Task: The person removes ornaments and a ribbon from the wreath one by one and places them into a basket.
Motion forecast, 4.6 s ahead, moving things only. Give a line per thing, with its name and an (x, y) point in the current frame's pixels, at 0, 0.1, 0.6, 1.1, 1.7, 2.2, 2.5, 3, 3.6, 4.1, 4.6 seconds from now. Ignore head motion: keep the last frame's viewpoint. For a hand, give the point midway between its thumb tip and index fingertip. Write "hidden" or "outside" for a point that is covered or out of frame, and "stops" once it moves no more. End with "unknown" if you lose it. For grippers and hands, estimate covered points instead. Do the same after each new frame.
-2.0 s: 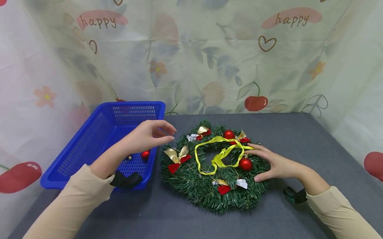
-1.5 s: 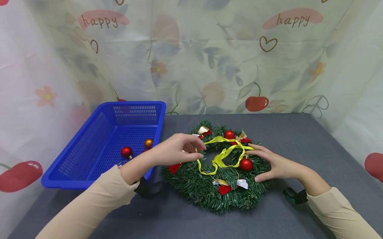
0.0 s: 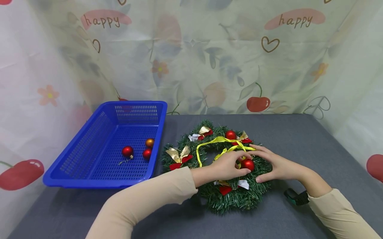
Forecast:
red ball ornament: (247, 165) (247, 165) (245, 167) (240, 166) (236, 166) (232, 166) (227, 163) (218, 160) (206, 151) (196, 143) (181, 129)
left hand: (248, 164) (249, 165) (246, 166) (242, 165) (238, 165) (234, 164) (229, 162) (220, 159) (208, 150) (199, 141) (184, 129)

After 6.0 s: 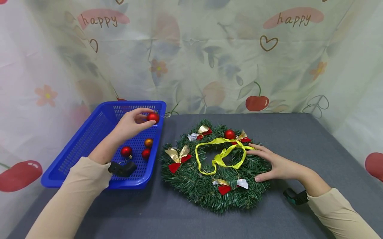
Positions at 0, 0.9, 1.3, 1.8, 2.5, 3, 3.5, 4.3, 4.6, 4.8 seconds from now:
red ball ornament: (153, 118) (147, 122) (146, 125) (146, 130) (146, 138) (147, 148) stops
left hand: (156, 118) (150, 122) (149, 126) (149, 130) (148, 138) (150, 129) (167, 126) (212, 136) (223, 134) (226, 131)

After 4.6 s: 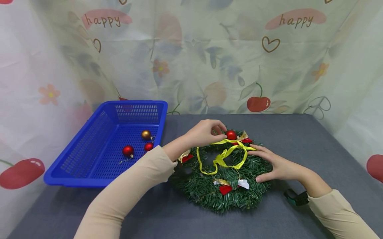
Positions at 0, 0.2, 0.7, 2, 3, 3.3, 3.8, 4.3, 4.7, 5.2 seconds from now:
red ball ornament: (231, 135) (231, 135) (231, 135) (231, 136) (219, 133) (215, 132) (210, 131) (206, 132) (201, 132) (193, 132)
left hand: (225, 134) (227, 132) (232, 133) (232, 136) (221, 132) (217, 132) (213, 131) (209, 132) (204, 132) (195, 131)

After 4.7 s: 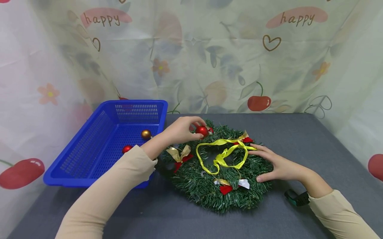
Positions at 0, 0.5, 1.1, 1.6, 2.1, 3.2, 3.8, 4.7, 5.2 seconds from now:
red ball ornament: (202, 132) (193, 131) (184, 128) (175, 124) (163, 120) (146, 122) (145, 131) (152, 139) (152, 139)
left hand: (204, 131) (196, 131) (186, 127) (177, 123) (165, 119) (148, 121) (147, 129) (150, 134) (153, 126)

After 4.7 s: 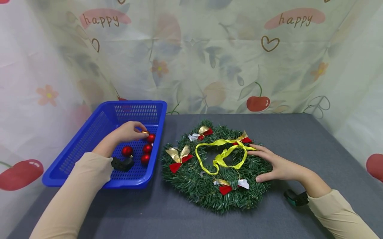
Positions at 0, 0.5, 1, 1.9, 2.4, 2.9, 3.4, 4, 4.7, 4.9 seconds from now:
left hand: (149, 134) (153, 127) (170, 127) (213, 144) (221, 146) (219, 153) (219, 164) (218, 167) (213, 157) (208, 152)

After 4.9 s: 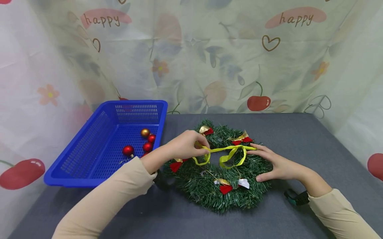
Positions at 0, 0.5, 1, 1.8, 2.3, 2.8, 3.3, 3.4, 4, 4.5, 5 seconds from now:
yellow ribbon: (220, 151) (217, 145) (212, 150) (207, 146) (205, 143) (204, 140) (201, 137) (200, 136) (190, 119) (175, 107) (144, 103)
left hand: (208, 152) (200, 143) (194, 137) (192, 123) (190, 119) (189, 115) (187, 108) (186, 105) (168, 85) (139, 69) (108, 60)

